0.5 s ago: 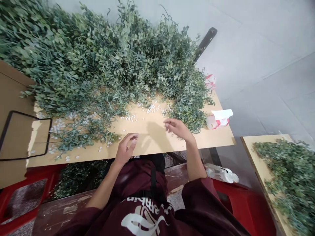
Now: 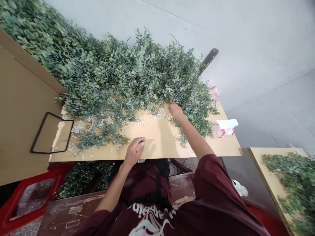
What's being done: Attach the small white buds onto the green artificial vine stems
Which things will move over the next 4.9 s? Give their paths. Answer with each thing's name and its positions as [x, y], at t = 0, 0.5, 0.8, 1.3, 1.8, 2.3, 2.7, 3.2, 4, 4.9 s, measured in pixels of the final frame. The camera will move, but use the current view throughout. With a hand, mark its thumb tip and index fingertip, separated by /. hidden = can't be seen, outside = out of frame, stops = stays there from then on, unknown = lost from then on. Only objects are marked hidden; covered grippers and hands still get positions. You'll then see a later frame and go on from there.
green artificial vine sprig: hidden [181, 119] [152, 144] [146, 142] [147, 141] [151, 140] stops
small white bud: hidden hidden hidden hidden [152, 123] [156, 135] [155, 141] [154, 140] [154, 142] hidden
left hand: [143, 143]/[145, 140] [144, 143]/[144, 137] [145, 147]/[144, 133] [144, 147]/[144, 150] [142, 144]/[143, 138] [153, 143]/[155, 140] [151, 143]/[153, 145] [153, 144]/[153, 148] stops
right hand: [172, 109]/[168, 108] [182, 106]/[181, 106] [161, 134]/[160, 134] [154, 138]/[153, 139] [152, 126]/[150, 125] [156, 135]/[155, 135] [156, 141]/[154, 141] stops

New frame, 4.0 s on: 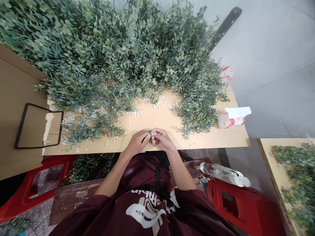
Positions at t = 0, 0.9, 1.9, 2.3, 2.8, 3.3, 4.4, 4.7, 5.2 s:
green artificial vine sprig: [149, 134] [148, 134] [146, 136] [148, 140] [146, 139] [148, 138] [146, 144] stops
small white bud: hidden hidden hidden hidden [164, 111] [157, 130] [151, 141] stops
left hand: [151, 136]/[151, 141] [149, 135]/[149, 141] [145, 132]/[148, 128] [146, 142]/[148, 137] [151, 150]/[151, 143] [149, 146]/[151, 144] [148, 144]/[149, 145] stops
right hand: [153, 132]/[152, 135] [151, 133]/[150, 134] [154, 109]/[155, 108] [160, 110]/[158, 108] [165, 112]/[163, 112] [158, 130]/[157, 130] [151, 141]/[150, 142] stops

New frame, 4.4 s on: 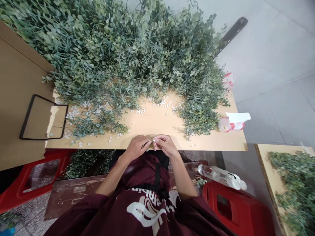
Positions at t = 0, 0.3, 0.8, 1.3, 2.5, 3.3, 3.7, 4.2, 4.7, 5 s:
small white bud: hidden hidden hidden hidden hidden [156, 124] [158, 140] [155, 141] stops
right hand: [155, 139]/[153, 141] [156, 139]/[154, 140] [155, 140]/[153, 141] [153, 140]/[152, 141] [151, 136]/[152, 139] [154, 125]/[155, 126] [158, 140]/[158, 141] [155, 141]/[154, 143] stops

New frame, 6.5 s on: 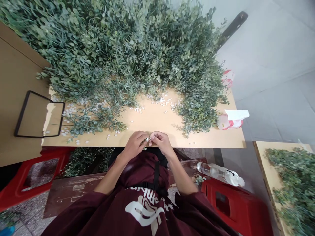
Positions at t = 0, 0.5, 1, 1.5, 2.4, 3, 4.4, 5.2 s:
green artificial vine sprig: [146, 140] [143, 140] [148, 151] [159, 163] hidden hidden hidden hidden
green artificial vine sprig: hidden hidden hidden hidden hidden [159, 98] [154, 139] [151, 137]
left hand: [148, 140]/[150, 139] [147, 139]/[149, 139] [153, 148]/[154, 150] [162, 160]/[164, 156] [155, 95]/[157, 96] [157, 100]/[156, 97] [152, 142]/[148, 141] [146, 134]/[145, 133]
right hand: [151, 136]/[151, 139] [150, 138]/[149, 138] [155, 150]/[153, 148] [168, 159]/[168, 160] [176, 161]/[174, 155] [170, 154]/[165, 152] [161, 142]/[161, 141] [156, 142]/[154, 140]

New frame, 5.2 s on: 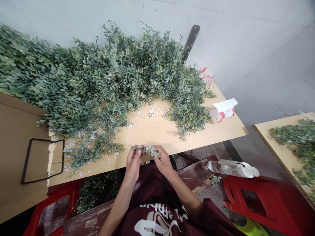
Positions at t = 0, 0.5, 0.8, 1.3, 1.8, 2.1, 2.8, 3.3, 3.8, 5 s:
green artificial vine sprig: [147, 151] [144, 144] [139, 142] [140, 147] [144, 151] [144, 153] [143, 156] [144, 157] [145, 156] [142, 144]
small white bud: hidden hidden hidden hidden [161, 121] [161, 121] [146, 147] [146, 145] [146, 145] hidden
left hand: [141, 149]/[141, 148] [142, 143]/[144, 140] [136, 141]/[138, 139] [135, 144]/[140, 142] [141, 145]/[144, 143] [143, 145]/[145, 144] [143, 147]/[143, 154] [144, 147]/[146, 153] [145, 147]/[147, 154] [141, 149]/[142, 141]
right hand: [154, 154]/[151, 153] [150, 149]/[147, 147] [146, 148]/[142, 143] [159, 122]/[158, 123] [160, 124]/[159, 123] [159, 124]/[159, 125] [146, 146]/[145, 147] [146, 145]/[146, 147] [146, 145]/[146, 147] [157, 126]/[157, 128]

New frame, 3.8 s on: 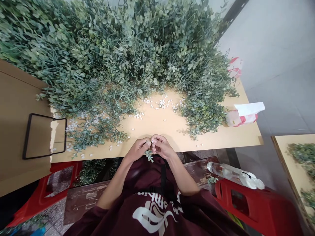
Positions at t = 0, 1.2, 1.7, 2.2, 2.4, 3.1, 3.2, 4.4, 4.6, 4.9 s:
green artificial vine sprig: [149, 151] [148, 137] [150, 138] [151, 142] [150, 142] [151, 142] [151, 141] stops
small white bud: [164, 120] [167, 119] [158, 140] [157, 141] [157, 141] [156, 140] [155, 140] [154, 140] [153, 139] [152, 137]
left hand: [151, 142]/[152, 148] [146, 143]/[148, 134] [152, 140]/[154, 137] [155, 143]/[154, 143] [155, 143]/[154, 145] [155, 143]/[153, 146] [155, 143]/[152, 146] [155, 142]/[152, 146] [154, 142]/[152, 146] [154, 142]/[152, 142]
right hand: [153, 140]/[152, 141] [167, 120]/[165, 121] [158, 141]/[157, 139] [158, 141]/[157, 142] [157, 141]/[156, 142] [156, 140]/[156, 142] [155, 140]/[156, 142] [154, 141]/[155, 141] [154, 139]/[155, 140] [163, 127]/[163, 125]

